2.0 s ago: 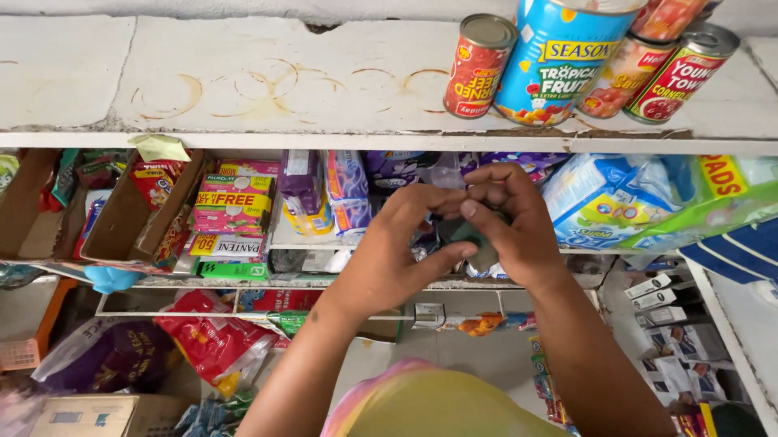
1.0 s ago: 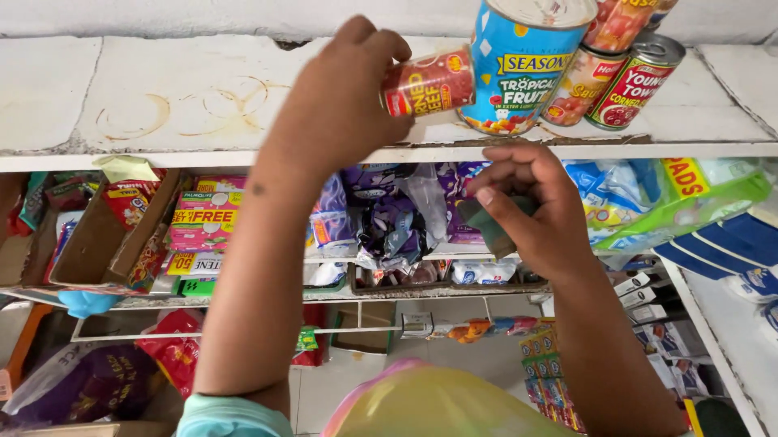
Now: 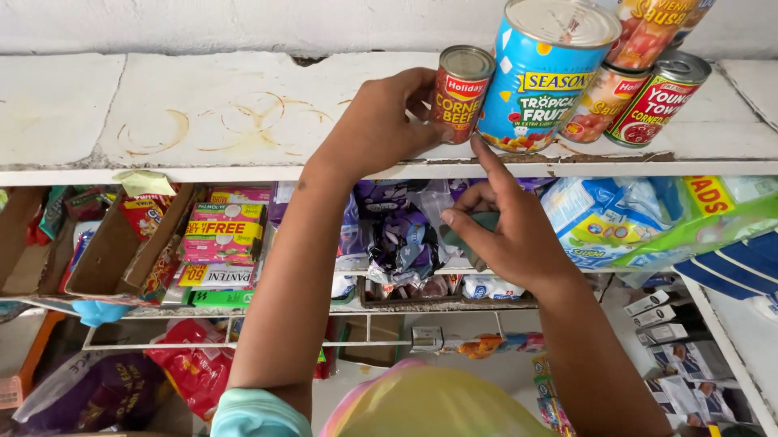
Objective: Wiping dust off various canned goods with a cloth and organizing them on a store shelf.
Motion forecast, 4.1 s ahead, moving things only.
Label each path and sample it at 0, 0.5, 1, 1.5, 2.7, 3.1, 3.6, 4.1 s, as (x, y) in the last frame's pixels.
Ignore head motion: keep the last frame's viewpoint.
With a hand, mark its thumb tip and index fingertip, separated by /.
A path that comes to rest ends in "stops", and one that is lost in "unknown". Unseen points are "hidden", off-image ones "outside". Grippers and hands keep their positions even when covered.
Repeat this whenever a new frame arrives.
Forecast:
green-grey wiping cloth: (478, 234) (482, 233) (428, 284) (392, 382) outside outside outside outside
left hand: (455, 138)/(443, 83) (456, 155)/(427, 102) (417, 272)/(415, 259) (363, 359)/(358, 360) outside outside outside outside
right hand: (448, 218)/(477, 134) (479, 203)/(483, 169) (449, 246)/(427, 254) (400, 388)/(374, 367) outside outside outside outside

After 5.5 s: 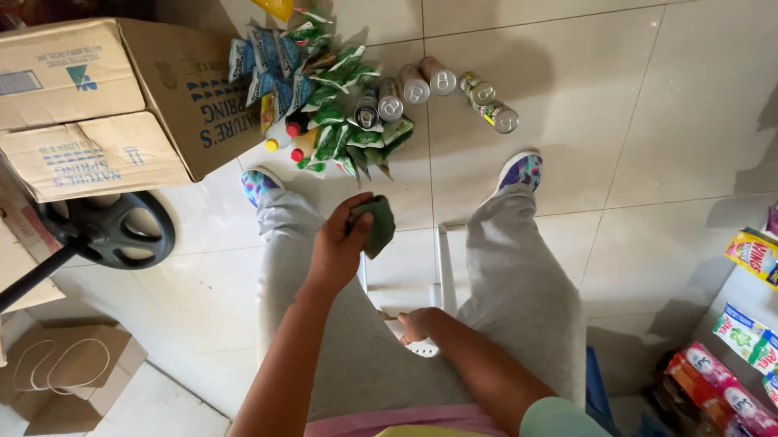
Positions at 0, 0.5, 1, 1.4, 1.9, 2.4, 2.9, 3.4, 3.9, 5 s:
green-grey wiping cloth: (376, 225) (400, 216) (398, 216) (574, 158) (592, 95) (591, 89) (537, 394) outside outside outside
green and yellow Young's Town sardine can: (500, 117) (500, 117) (500, 117) (500, 117) (500, 117) (502, 112) (521, 290) outside outside outside
left hand: (368, 217)/(370, 198) (396, 209)/(399, 187) (411, 227)/(395, 191) (507, 204)/(502, 176) (490, 131)/(491, 74) (508, 132)/(509, 88) (492, 276)/(533, 246) outside outside outside
right hand: (402, 345)/(400, 313) (399, 277)/(396, 260) (391, 259)/(402, 220) (571, 181)/(579, 153) (580, 102)/(611, 89) (582, 98)/(608, 76) (534, 398)/(553, 406) outside outside outside

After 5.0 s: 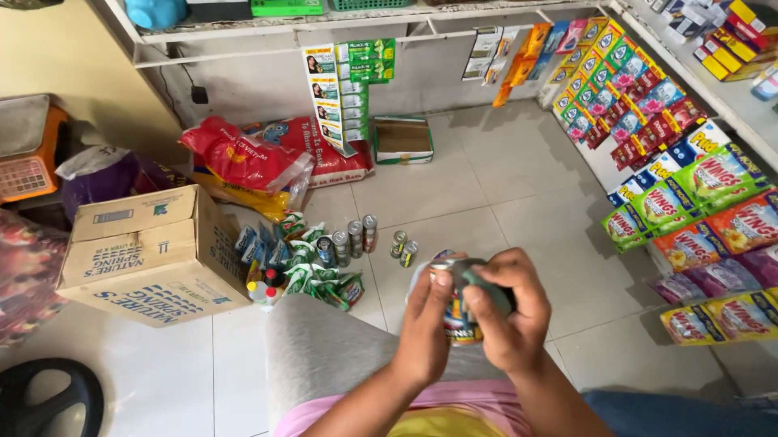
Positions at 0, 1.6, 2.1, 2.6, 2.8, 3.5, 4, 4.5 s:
green-grey wiping cloth: (484, 289) (444, 278) (451, 291) (450, 288) (450, 286) (496, 301) (507, 301) (519, 305)
green and yellow Young's Town sardine can: (457, 303) (420, 292) (424, 301) (426, 300) (424, 299) (462, 303) (471, 315) (476, 321)
left hand: (438, 274)/(462, 263) (428, 272)/(433, 249) (433, 283)/(431, 261) (430, 280)/(432, 257) (420, 276)/(432, 254) (434, 258)/(475, 249) (451, 273)/(485, 268) (453, 276)/(491, 270)

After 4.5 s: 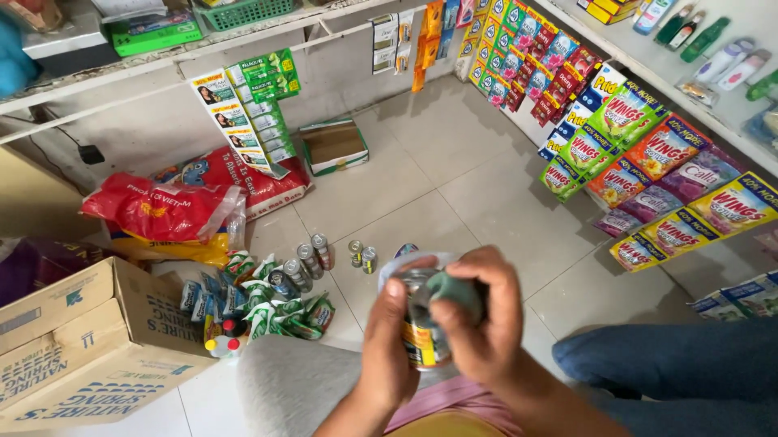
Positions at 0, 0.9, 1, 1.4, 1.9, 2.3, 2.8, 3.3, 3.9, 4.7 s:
green-grey wiping cloth: (452, 295) (429, 297) (432, 284) (434, 312) (425, 326) (415, 335) (428, 319) (441, 283) (426, 280) (422, 337)
green and yellow Young's Town sardine can: (422, 320) (409, 319) (414, 324) (406, 308) (391, 284) (387, 290) (397, 298) (420, 316) (407, 301) (379, 278)
left hand: (386, 282)/(426, 263) (375, 281)/(411, 265) (379, 284)/(415, 268) (371, 278)/(407, 262) (354, 259)/(391, 241) (351, 262)/(388, 248) (366, 269)/(403, 253) (381, 276)/(420, 267) (364, 268)/(405, 255) (331, 252)/(377, 230)
right hand: (431, 313)/(451, 272) (408, 317)/(421, 276) (409, 307)/(430, 258) (413, 325)/(425, 288) (408, 334)/(417, 302) (401, 341)/(412, 308) (413, 328)/(425, 295) (424, 297)/(435, 264) (411, 297)/(423, 265) (412, 344)/(424, 314)

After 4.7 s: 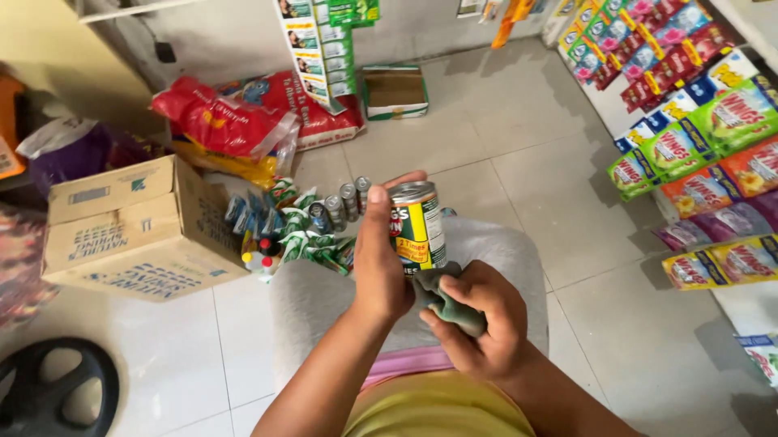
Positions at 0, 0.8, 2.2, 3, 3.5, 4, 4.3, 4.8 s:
green-grey wiping cloth: (449, 300) (491, 242) (385, 293) (383, 258) (397, 245) (405, 246) (384, 301) (393, 289)
green and yellow Young's Town sardine can: (416, 231) (457, 281) (357, 269) (380, 277) (395, 282) (401, 283) (364, 265) (382, 274)
left hand: (374, 193)/(424, 181) (426, 235)/(456, 237) (309, 243)/(362, 232) (332, 238)/(371, 239) (355, 249)/(388, 240) (358, 246)/(402, 246) (323, 235)/(368, 242) (344, 245)/(376, 244)
right hand: (436, 304)/(458, 278) (461, 255)/(476, 229) (371, 308)/(377, 279) (369, 274)/(371, 249) (381, 267)/(384, 247) (392, 266)/(395, 245) (376, 312)/(378, 292) (383, 297)/(387, 274)

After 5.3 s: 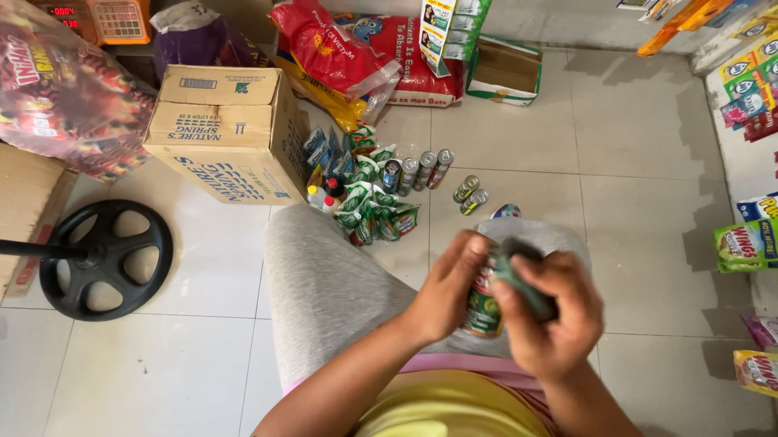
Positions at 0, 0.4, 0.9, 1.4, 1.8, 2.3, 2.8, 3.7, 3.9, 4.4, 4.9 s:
green-grey wiping cloth: (520, 277) (520, 263) (507, 280) (490, 293) (472, 301) (491, 276) (518, 266) (488, 302) (494, 297) (469, 323) (486, 304)
green and yellow Young's Town sardine can: (484, 295) (489, 296) (481, 282) (474, 265) (463, 260) (463, 278) (480, 283) (463, 265) (469, 266) (457, 259) (470, 262)
left hand: (470, 238)/(495, 252) (462, 236)/(499, 249) (448, 225)/(494, 244) (442, 219)/(475, 234) (435, 213)/(466, 231) (439, 232)/(474, 226) (455, 238)/(494, 234) (433, 222)/(467, 218) (441, 227)/(489, 227) (431, 222)/(467, 223) (441, 230)/(474, 225)
right hand: (495, 284)/(516, 265) (489, 278)/(507, 257) (484, 292)/(498, 270) (469, 300)/(482, 280) (455, 307)/(468, 287) (471, 282)/(488, 261) (496, 281)/(512, 258) (473, 315)/(497, 282) (476, 308)/(493, 276) (458, 337)/(469, 309) (472, 308)/(492, 284)

